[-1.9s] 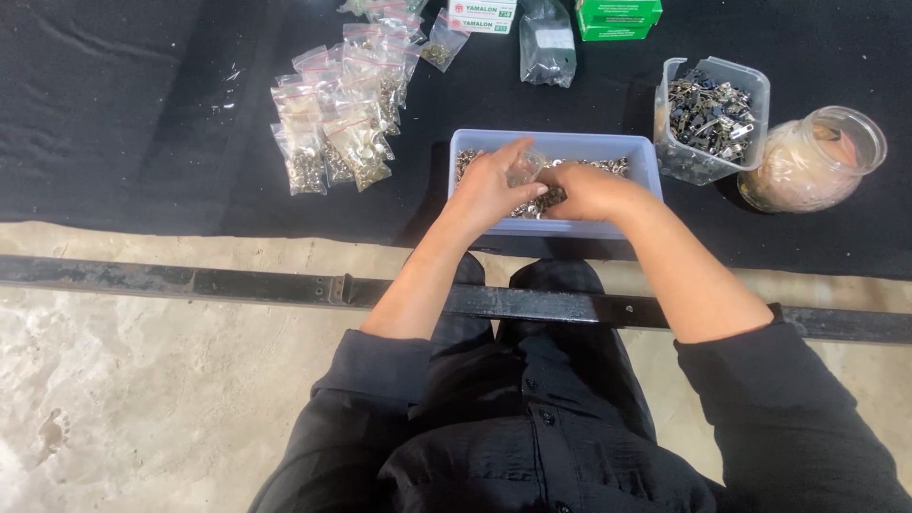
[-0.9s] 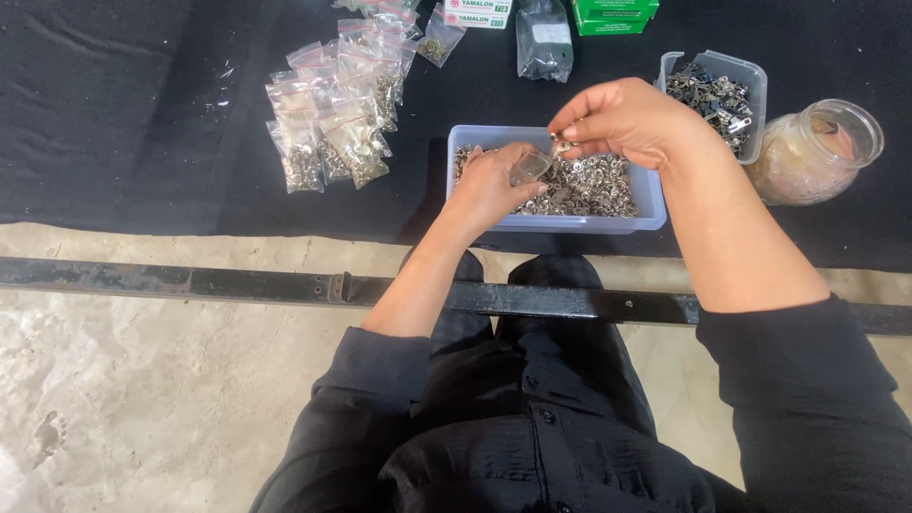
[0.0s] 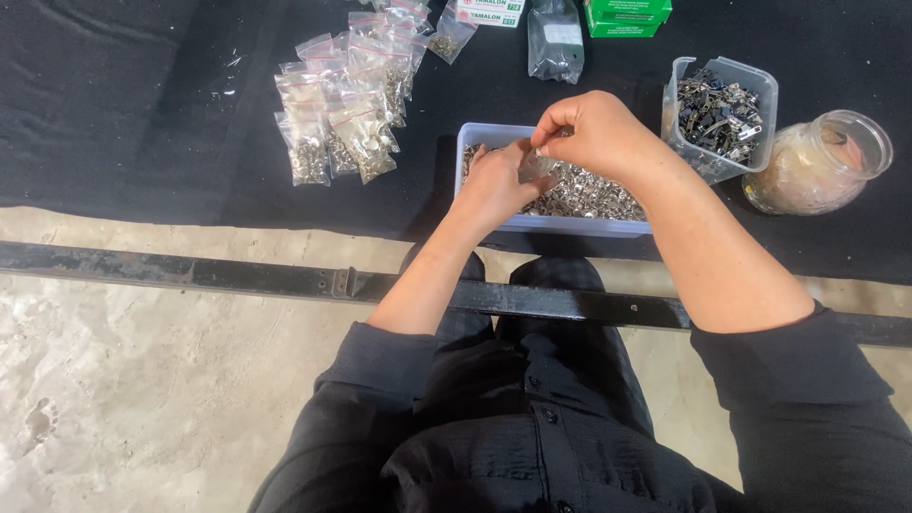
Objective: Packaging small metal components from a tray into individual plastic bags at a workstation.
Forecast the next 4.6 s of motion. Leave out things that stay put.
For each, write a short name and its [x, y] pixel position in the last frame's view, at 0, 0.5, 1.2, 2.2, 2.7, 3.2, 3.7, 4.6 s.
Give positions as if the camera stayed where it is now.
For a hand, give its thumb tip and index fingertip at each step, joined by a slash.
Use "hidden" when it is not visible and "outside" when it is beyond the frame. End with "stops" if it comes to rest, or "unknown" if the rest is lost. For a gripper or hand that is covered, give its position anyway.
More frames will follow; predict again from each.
left hand: [554, 181]/[542, 154] [548, 176]/[537, 144] [548, 175]/[540, 139] [556, 196]/[548, 153] [552, 193]/[543, 149] [549, 190]/[540, 148] [548, 188]/[541, 120] [550, 188]/[555, 172]
right hand: [548, 149]/[533, 151] [580, 151]/[566, 150] [573, 202]/[562, 195] [551, 156]/[543, 144] [550, 149]/[539, 142] [551, 146]/[538, 137] [561, 147]/[557, 148] [571, 162]/[567, 164]

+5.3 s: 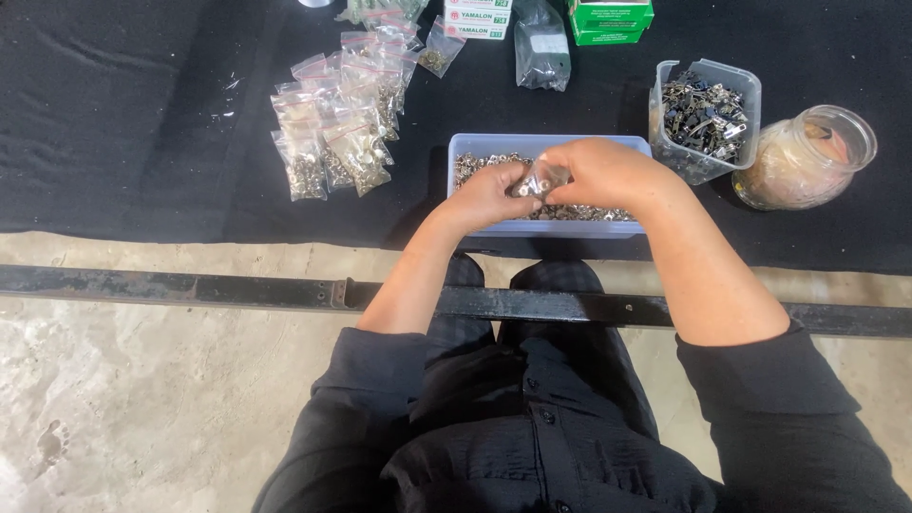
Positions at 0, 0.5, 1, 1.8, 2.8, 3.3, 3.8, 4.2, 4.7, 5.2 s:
small clear zip bag: [537, 181] [535, 177] [514, 167] [329, 151] [321, 171] [319, 183] stops
small clear zip bag: hidden hidden hidden hidden hidden hidden [824, 70] [560, 175] [562, 160] [545, 166]
left hand: [533, 205]/[538, 191] [537, 207]/[542, 182] [536, 179]/[537, 146] [325, 126]/[341, 119] [311, 155]/[290, 124] [301, 162]/[250, 124] [543, 151]/[516, 85] [583, 216]/[566, 130] [570, 186]/[561, 134] [564, 187]/[561, 148]
right hand: [552, 202]/[539, 176] [552, 192]/[542, 175] [537, 154]/[532, 149] [636, 216]/[628, 201] [893, 128]/[877, 129] [833, 129]/[871, 138] [850, 91]/[841, 89] [579, 172]/[574, 173] [598, 161]/[590, 140] [569, 178]/[552, 174]

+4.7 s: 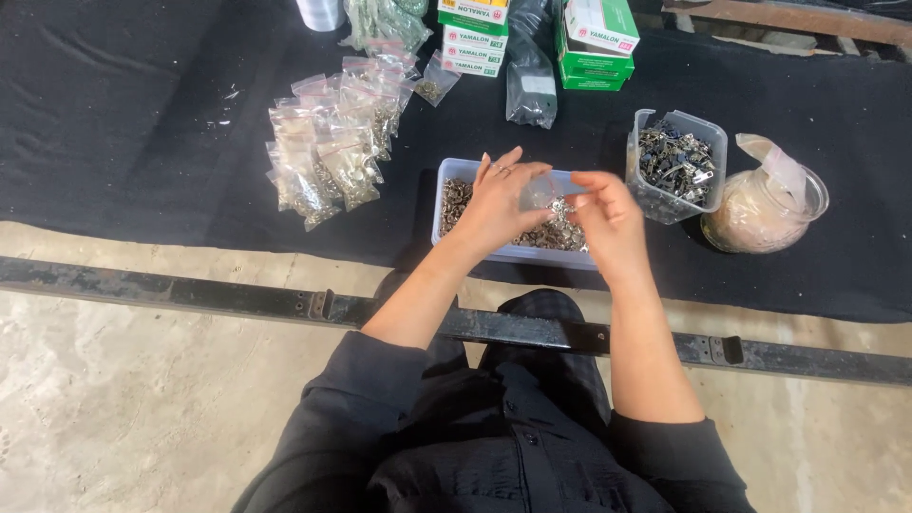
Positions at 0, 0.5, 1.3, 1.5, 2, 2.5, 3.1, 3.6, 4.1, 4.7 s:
small clear zip bag: [549, 195] [532, 200] [506, 183] [512, 190] [517, 198] [519, 201] [518, 200] [509, 190] [512, 193] [515, 194]
left hand: [555, 220]/[549, 171] [549, 220]/[548, 184] [524, 202]/[507, 162] [528, 212]/[515, 168] [529, 219]/[519, 181] [528, 223]/[520, 185] [526, 222]/[515, 183] [524, 207]/[509, 172] [525, 211]/[515, 172] [525, 215]/[516, 179]
right hand: [582, 199]/[575, 178] [554, 212]/[538, 207] [539, 244]/[527, 227] [549, 225]/[543, 212] [562, 203]/[552, 186] [544, 196]/[533, 177] [544, 193]/[521, 180] [559, 221]/[554, 204] [542, 244]/[531, 227] [557, 185]/[552, 173]

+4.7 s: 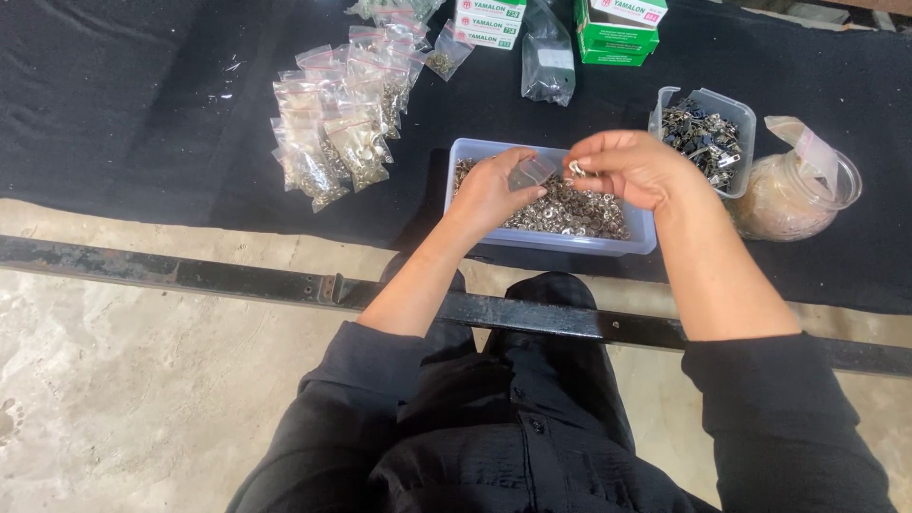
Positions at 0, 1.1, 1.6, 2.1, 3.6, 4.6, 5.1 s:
small clear zip bag: [532, 174] [531, 170] [517, 161] [516, 158] [526, 169] stops
left hand: [542, 196]/[533, 158] [544, 195]/[532, 155] [536, 180]/[522, 143] [534, 176]/[523, 141] [541, 188]/[532, 149] stops
right hand: [577, 165]/[571, 152] [550, 152]/[537, 139] [576, 194]/[567, 183] [551, 218]/[537, 204] [582, 175]/[572, 152] [555, 166]/[533, 157] [551, 171]/[528, 163]

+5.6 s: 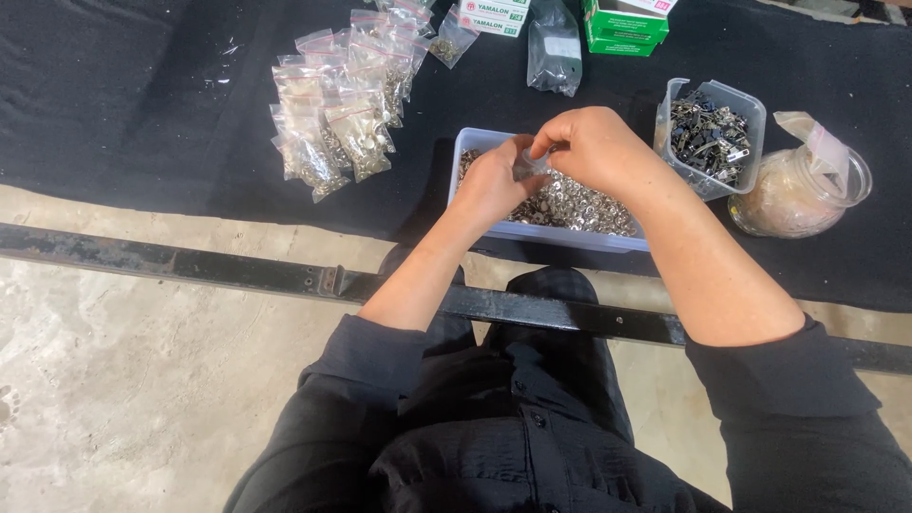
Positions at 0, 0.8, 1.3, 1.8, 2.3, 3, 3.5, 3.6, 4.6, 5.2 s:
small clear zip bag: [530, 167] [513, 143] [526, 155] [532, 161] [534, 162] [533, 162] [534, 161] [535, 156] [511, 142] [523, 166]
left hand: [549, 184]/[533, 141] [536, 156]/[520, 126] [542, 170]/[532, 135] [547, 178]/[539, 143] [548, 183]/[541, 142] [550, 186]/[537, 144] [553, 183]/[546, 139] [548, 170]/[540, 125] [521, 141]/[533, 130] [541, 181]/[534, 149]
right hand: [558, 165]/[538, 164] [540, 219]/[528, 195] [569, 179]/[567, 168] [588, 162]/[582, 145] [556, 141]/[551, 124] [555, 144]/[532, 140] [565, 170]/[553, 169] [556, 153]/[558, 155] [561, 149]/[554, 140] [557, 202]/[550, 188]

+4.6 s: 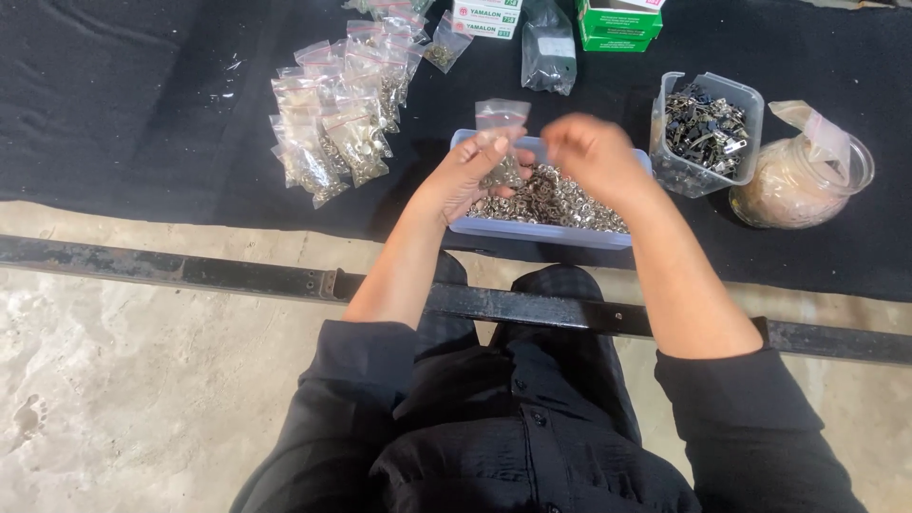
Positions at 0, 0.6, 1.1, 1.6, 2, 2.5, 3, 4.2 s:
small clear zip bag: [500, 143] [515, 166] [526, 166] [527, 181] [515, 164] [514, 164] [516, 168] [529, 154]
left hand: [509, 141]/[522, 130] [533, 180]/[525, 149] [533, 166]/[535, 157] [545, 210]/[549, 172] [540, 185]/[530, 153] [534, 184]/[525, 152] [537, 188]/[526, 159] [531, 192]/[535, 174]
right hand: [551, 148]/[543, 139] [551, 200]/[545, 187] [560, 142]/[552, 160] [549, 180]/[550, 175] [546, 220]/[536, 198] [563, 191]/[558, 177] [535, 155]/[528, 142] [547, 143]/[536, 135]

